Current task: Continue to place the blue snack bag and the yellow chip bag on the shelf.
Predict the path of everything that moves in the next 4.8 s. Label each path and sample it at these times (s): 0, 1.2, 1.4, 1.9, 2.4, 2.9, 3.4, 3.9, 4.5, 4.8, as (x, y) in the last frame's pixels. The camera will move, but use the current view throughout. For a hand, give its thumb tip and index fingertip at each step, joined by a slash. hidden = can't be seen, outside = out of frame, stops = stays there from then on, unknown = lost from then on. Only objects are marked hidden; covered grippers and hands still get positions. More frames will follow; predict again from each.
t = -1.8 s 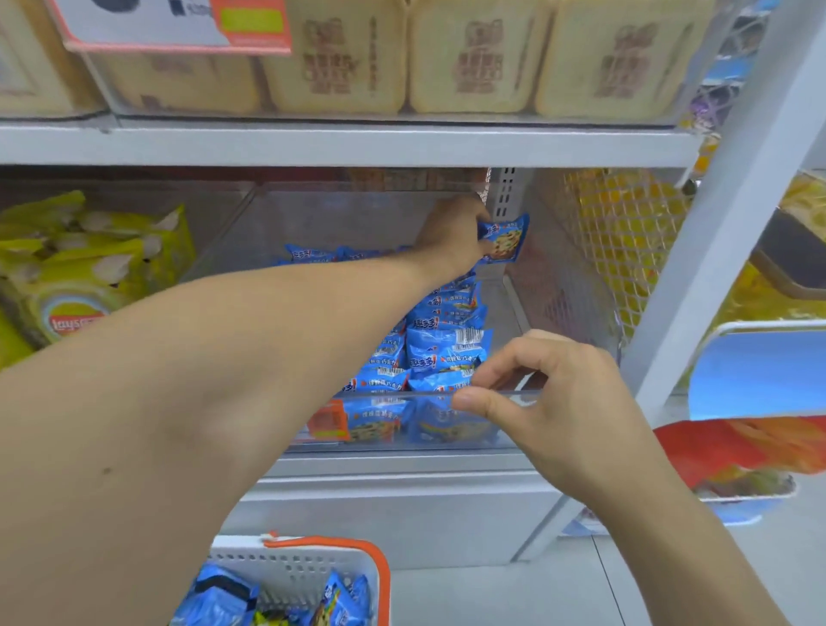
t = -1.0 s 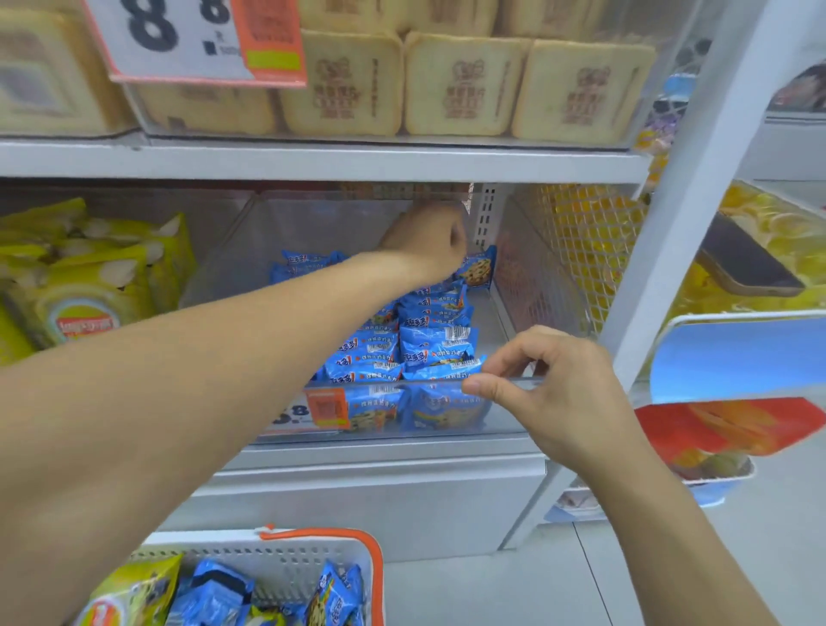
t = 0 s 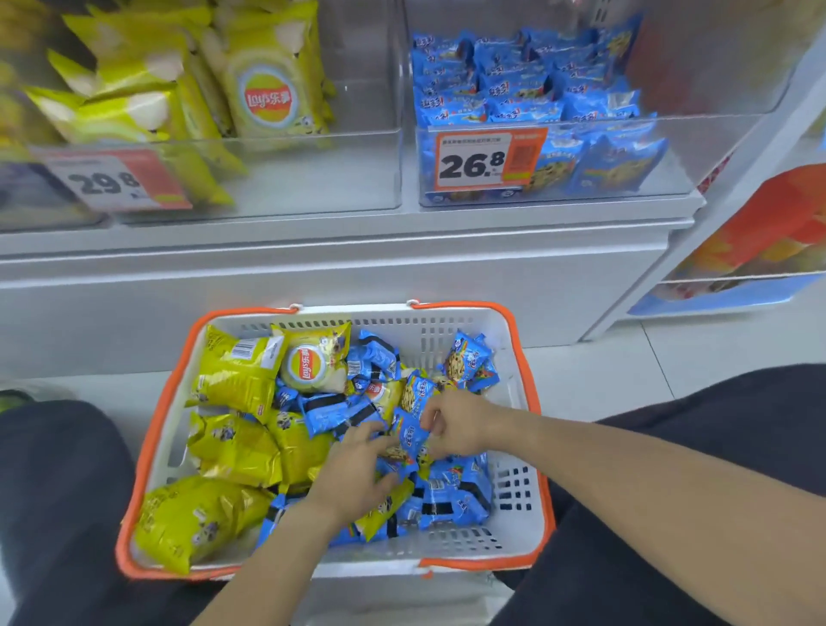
small blue cookie bag: (410, 435) (405, 383) (437, 345) (596, 144) outside (644, 29) (626, 48) (621, 60) stops
left hand: (401, 467)/(400, 431) (380, 394)/(362, 355) (420, 350)/(417, 325) (587, 144)/(574, 127) outside (632, 18)/(621, 2) (610, 50)/(606, 28) (615, 31)/(603, 37) (511, 268)/(514, 273) (436, 464)/(428, 443)
right hand: (428, 456)/(426, 430) (425, 387)/(412, 355) (460, 345)/(444, 314) (650, 73)/(683, 57) (668, 102)/(745, 22) (698, 97)/(751, 17) (690, 102)/(746, 18) (690, 99)/(746, 21) (506, 236)/(513, 218) (460, 423)/(453, 404)

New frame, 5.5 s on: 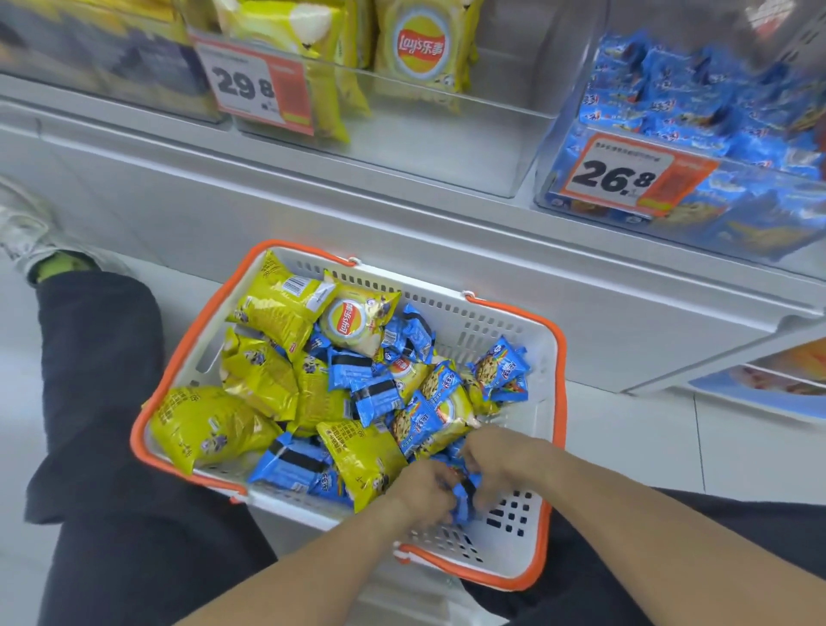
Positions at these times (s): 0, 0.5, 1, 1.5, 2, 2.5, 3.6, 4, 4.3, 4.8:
small blue cookie bag: (463, 492) (441, 408) (470, 362) (533, 331) (794, 149) outside outside (824, 126) stops
left hand: (450, 501)/(458, 504) (426, 370)/(422, 381) (463, 370)/(472, 365) (536, 340)/(515, 305) (778, 169)/(778, 135) outside (778, 106)/(792, 105) outside/(818, 80) outside (426, 389)/(425, 383)
right hand: (478, 507)/(482, 473) (450, 438)/(452, 406) (480, 357)/(482, 331) (549, 341)/(538, 307) (806, 181)/outside outside outside outside outside (481, 394)/(475, 389)

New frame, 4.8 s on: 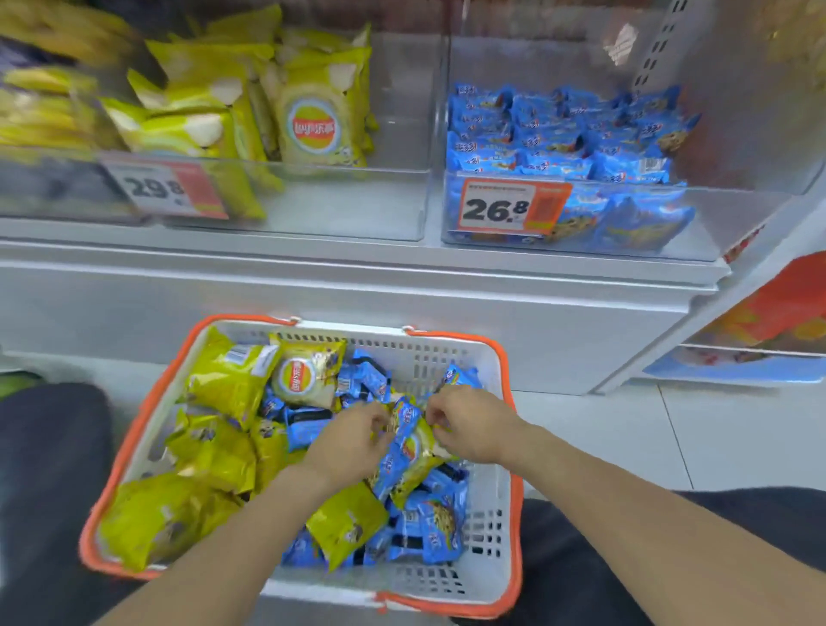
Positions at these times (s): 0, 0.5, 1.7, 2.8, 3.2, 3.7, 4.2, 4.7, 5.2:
small blue cookie bag: (391, 470) (382, 460) (467, 356) (721, 81) (690, 127) (680, 143) stops
left hand: (387, 430)/(386, 425) (381, 484)/(375, 449) (442, 376)/(432, 346) (686, 94)/(683, 77) (649, 139)/(641, 122) (669, 144)/(660, 132) (673, 106)/(661, 102) (574, 232)/(579, 237) (398, 506)/(389, 470)
right hand: (439, 424)/(434, 420) (391, 479)/(391, 442) (479, 355)/(465, 332) (705, 180)/(774, 117) (703, 177)/(769, 122) (702, 181)/(764, 128) (704, 178)/(758, 130) (583, 245)/(602, 221) (438, 479)/(426, 436)

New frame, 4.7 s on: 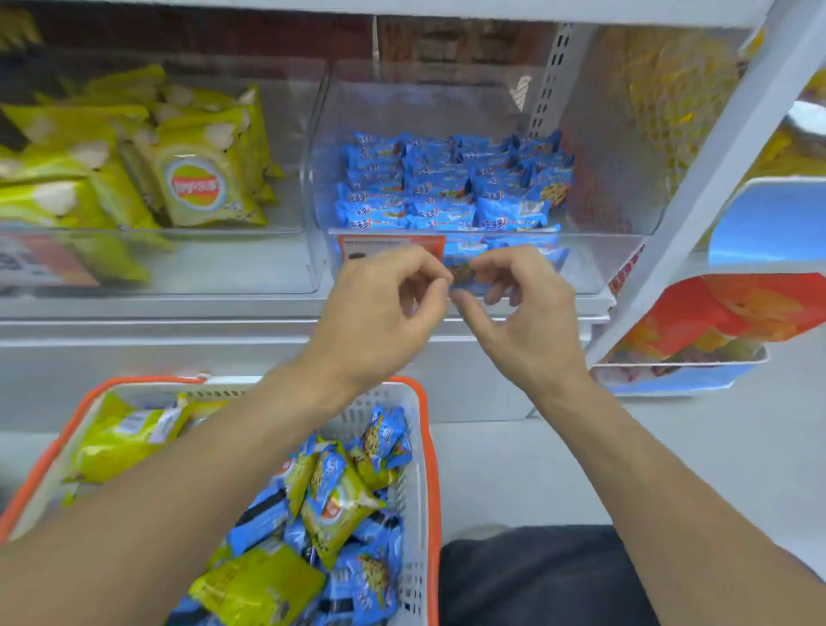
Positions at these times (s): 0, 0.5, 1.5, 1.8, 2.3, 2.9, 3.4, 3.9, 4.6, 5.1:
small blue cookie bag: (327, 475) (327, 475) (328, 460) (297, 476) (345, 423) (511, 162) (576, 156) (566, 196) stops
left hand: (438, 284)/(445, 289) (321, 570)/(315, 528) (310, 555)/(304, 530) (284, 493)/(263, 451) (331, 429)/(310, 413) (487, 175)/(488, 139) (557, 157)/(554, 135) (536, 198)/(534, 186) (511, 214)/(506, 221) (343, 539)/(334, 531)
right hand: (460, 292)/(474, 269) (364, 534)/(353, 486) (317, 466)/(333, 456) (296, 483)/(282, 467) (344, 426)/(327, 397) (558, 164)/(578, 133) (582, 218)/(662, 158) (579, 215)/(664, 153) (572, 223)/(656, 181) (358, 506)/(360, 473)

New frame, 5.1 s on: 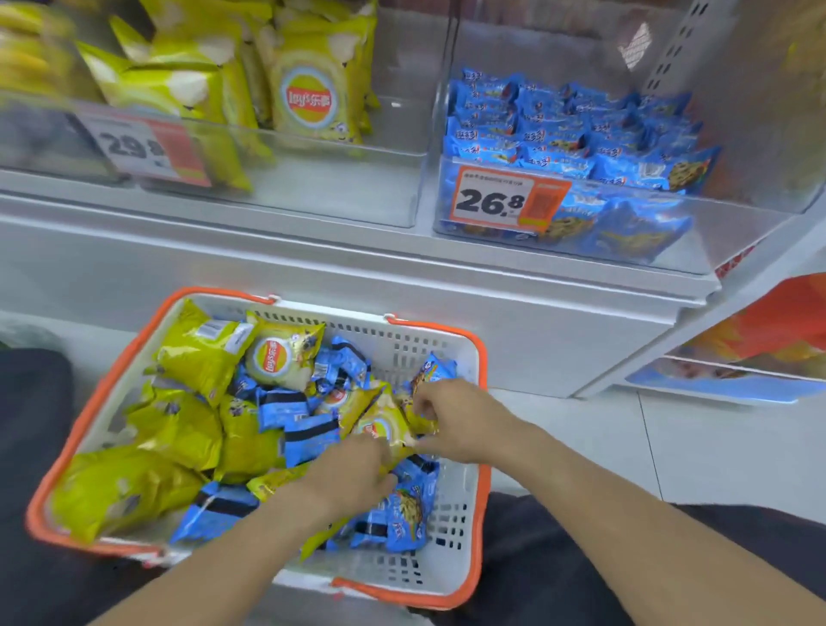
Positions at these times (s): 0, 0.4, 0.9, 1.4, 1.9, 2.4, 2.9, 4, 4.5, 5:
small blue cookie bag: (407, 519) (401, 521) (384, 486) (428, 397) (549, 184) (721, 82) (708, 146) (694, 177) stops
left hand: (395, 470)/(385, 462) (353, 529)/(358, 500) (378, 512)/(372, 470) (405, 418)/(394, 393) (531, 209)/(537, 173) (695, 89)/(696, 64) (694, 144)/(688, 122) (629, 196)/(624, 218) (336, 499)/(329, 469) (327, 512)/(324, 476)
right hand: (418, 442)/(421, 414) (434, 521)/(379, 480) (389, 499)/(403, 466) (428, 407)/(428, 373) (551, 204)/(584, 160) (744, 152)/outside (714, 185)/outside (812, 167)/outside (387, 432)/(385, 426) (390, 534)/(380, 492)

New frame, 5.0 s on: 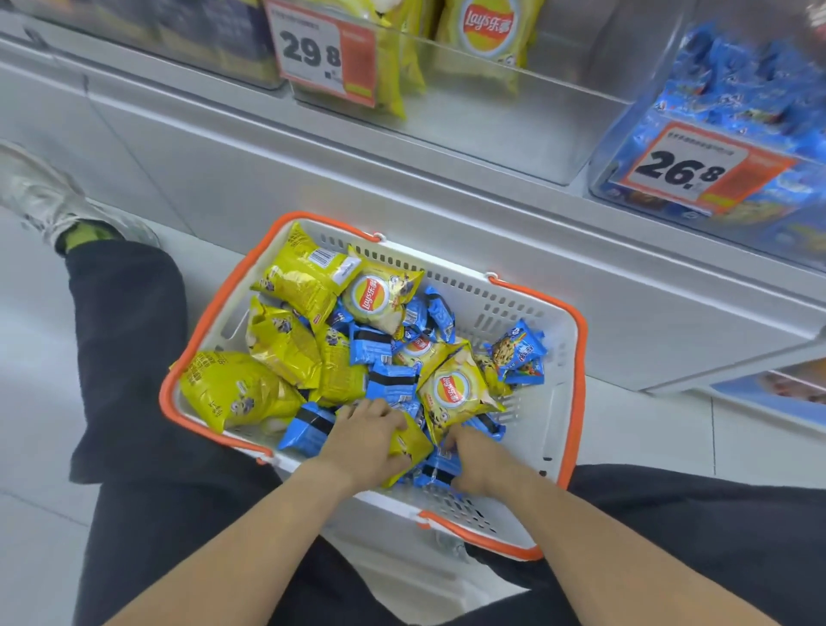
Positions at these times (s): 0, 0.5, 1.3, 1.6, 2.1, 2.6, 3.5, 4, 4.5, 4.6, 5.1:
small blue cookie bag: (445, 462) (443, 460) (445, 372) (505, 327) (703, 255) outside outside stops
left hand: (412, 451)/(408, 418) (405, 427)/(404, 418) (446, 387)/(448, 345) (514, 362)/(496, 318) (681, 267)/(690, 228) outside outside outside (808, 214)/(795, 225) (678, 268)/(667, 276) (480, 418)/(487, 384)
right hand: (457, 483)/(449, 443) (466, 470)/(462, 458) (476, 360)/(472, 317) (526, 371)/(518, 319) (697, 282)/(724, 223) outside outside outside outside (697, 256)/(716, 240) (537, 369)/(510, 327)

